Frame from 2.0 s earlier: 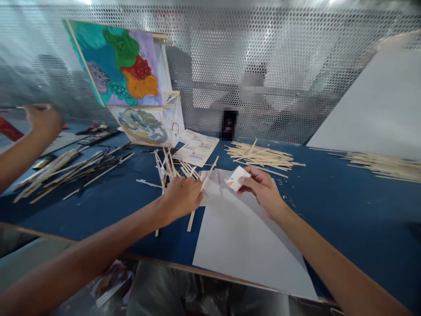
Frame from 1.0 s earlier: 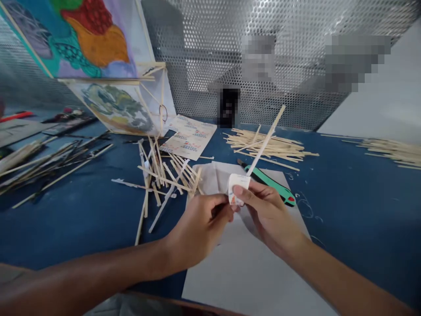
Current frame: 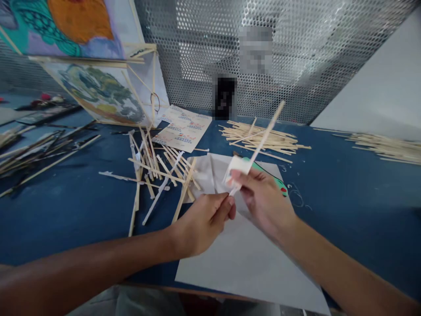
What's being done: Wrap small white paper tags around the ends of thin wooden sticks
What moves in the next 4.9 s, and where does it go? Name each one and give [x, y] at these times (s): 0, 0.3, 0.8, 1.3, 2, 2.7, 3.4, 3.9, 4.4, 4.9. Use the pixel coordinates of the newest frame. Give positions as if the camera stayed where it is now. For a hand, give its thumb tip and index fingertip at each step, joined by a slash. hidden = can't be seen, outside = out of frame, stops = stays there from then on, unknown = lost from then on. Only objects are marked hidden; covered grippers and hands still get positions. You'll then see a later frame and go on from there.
thin wooden stick: [257, 150] [262, 158] [256, 153] [278, 150] [271, 151] [230, 125] [223, 127] [223, 125] [227, 116] [270, 146]
small folded white printed paper: [237, 171] [267, 141] [246, 159] [265, 156] [254, 161] [229, 186] stops
green and black utility knife: [262, 173] [262, 173] [262, 173] [262, 173] [262, 173] [254, 168] [243, 180] [246, 179] [290, 137] [280, 164]
left hand: [236, 198]/[231, 221] [237, 198]/[231, 221] [235, 194]/[227, 218] [225, 179]/[219, 205] [236, 191]/[227, 211] [202, 169]/[194, 189] [205, 170]/[201, 192] [203, 170]/[200, 192] [205, 170]/[200, 195] [227, 201]/[222, 224]
right hand: [242, 161]/[243, 164] [246, 155]/[249, 157] [241, 159]/[243, 162] [262, 151]/[263, 156] [250, 161]/[251, 165] [247, 173]/[249, 163] [240, 190]/[242, 167] [242, 191]/[240, 167] [285, 153]/[286, 135] [254, 174]/[253, 177]

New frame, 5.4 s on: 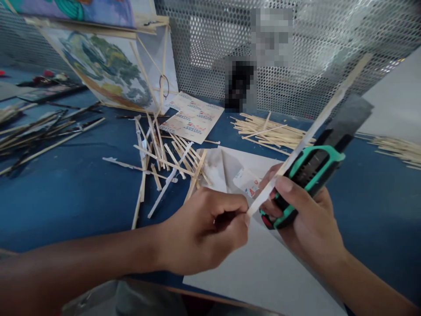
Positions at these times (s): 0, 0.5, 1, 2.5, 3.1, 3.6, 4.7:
thin wooden stick: [305, 140] [265, 130] [266, 124] [305, 125] [317, 145] [286, 110] [288, 180]
green and black utility knife: [314, 167] [275, 186] [266, 189] [271, 159] [293, 168] stops
left hand: [253, 219]/[230, 240] [236, 181]/[213, 210] [235, 182]/[216, 214] [244, 197]/[222, 230] [240, 207]/[222, 227] [225, 184]/[214, 203] [238, 218]/[232, 237]
right hand: [275, 178]/[275, 184] [275, 203]/[265, 180] [259, 190]/[266, 176] [266, 159]/[270, 158] [257, 192]/[254, 206] [265, 241]/[293, 260] [302, 175]/[285, 197]

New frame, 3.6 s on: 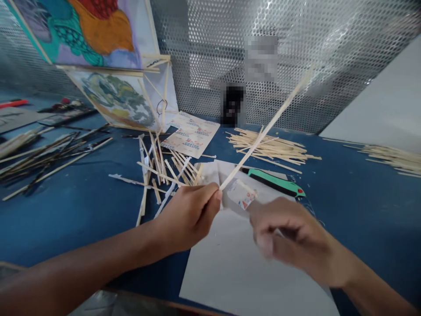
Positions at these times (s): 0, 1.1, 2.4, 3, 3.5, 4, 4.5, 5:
thin wooden stick: [264, 133] [270, 193] [214, 182] [216, 187] [213, 185] [217, 178] [224, 177] [250, 179]
small folded white printed paper: [242, 194] [242, 194] [242, 194] [242, 194] [242, 194] [236, 202] [238, 202] [242, 187]
green and black utility knife: [274, 183] [274, 183] [273, 179] [264, 178] [290, 148] [277, 180] stops
left hand: [218, 197]/[208, 215] [229, 228]/[224, 246] [215, 180]/[211, 202] [220, 184]/[210, 208] [216, 183]/[210, 200] [219, 188]/[222, 196] [220, 197]/[226, 207] [238, 207]/[238, 230]
right hand: [252, 249]/[278, 267] [276, 188]/[267, 208] [264, 186]/[268, 164] [270, 179]/[271, 161] [281, 160]/[281, 155] [236, 190]/[235, 191] [244, 197]/[243, 195] [252, 183]/[265, 180]

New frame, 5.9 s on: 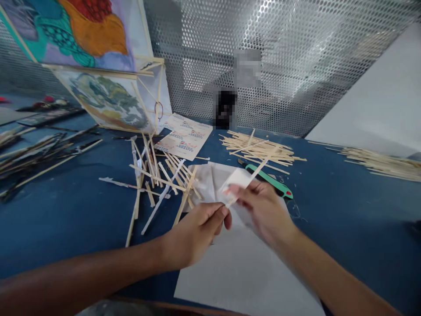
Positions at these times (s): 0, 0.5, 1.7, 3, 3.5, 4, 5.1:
thin wooden stick: [247, 183] [243, 184] [250, 181] [264, 173] [252, 177] [243, 182] [255, 188]
small folded white printed paper: [236, 183] [239, 175] [283, 153] [336, 151] [297, 164] [296, 167] hidden
right hand: [235, 179]/[235, 185] [229, 179]/[227, 174] [228, 178]/[220, 177] [254, 170]/[250, 177] [241, 174]/[235, 177] [246, 171]/[246, 175] unknown

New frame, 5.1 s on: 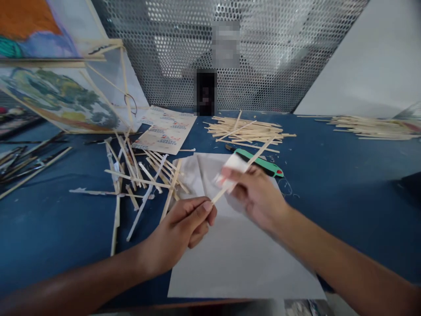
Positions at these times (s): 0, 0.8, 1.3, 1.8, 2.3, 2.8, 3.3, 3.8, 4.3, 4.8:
thin wooden stick: [239, 173] [240, 154] [318, 196] [237, 179] [229, 174] [231, 178] [234, 180] [244, 173] [232, 178] [236, 175]
small folded white printed paper: hidden [228, 168] [232, 161] [239, 155] [228, 160] [229, 168] [232, 169] [275, 126] [222, 172] [243, 147]
left hand: [214, 200]/[211, 225] [212, 201]/[217, 220] [198, 199]/[209, 183] [218, 211]/[214, 234] [215, 202]/[211, 222] [218, 205]/[210, 224] [221, 209]/[211, 229] [214, 210]/[222, 232] [213, 208]/[221, 229] [216, 203]/[214, 232]

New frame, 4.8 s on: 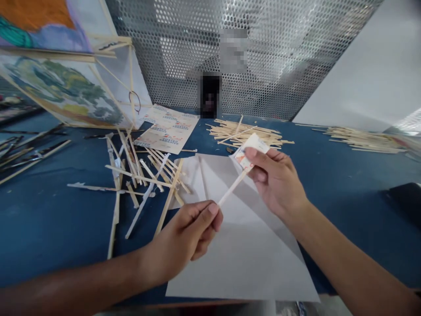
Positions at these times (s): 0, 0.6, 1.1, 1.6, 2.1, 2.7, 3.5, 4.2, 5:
thin wooden stick: [240, 178] [242, 178] [247, 181] [258, 197] [271, 195] [259, 186] [262, 152] [253, 169] [244, 169]
small folded white printed paper: [249, 153] [271, 147] [284, 141] [284, 141] [320, 168] [308, 141] [241, 163] [259, 149] [235, 164]
left hand: [219, 205]/[215, 233] [223, 207]/[221, 232] [218, 212]/[232, 228] [215, 210]/[215, 234] [217, 239]/[220, 241] [213, 223]/[209, 225] [217, 211]/[217, 222] [223, 219]/[208, 240] [221, 213]/[209, 234]
right hand: [243, 154]/[245, 162] [258, 150]/[255, 157] [270, 146]/[275, 153] [272, 149]/[279, 156] [314, 167]/[319, 168] [298, 154]/[306, 138] [230, 172]/[233, 177] [244, 160]/[244, 165] [232, 161]/[231, 162]

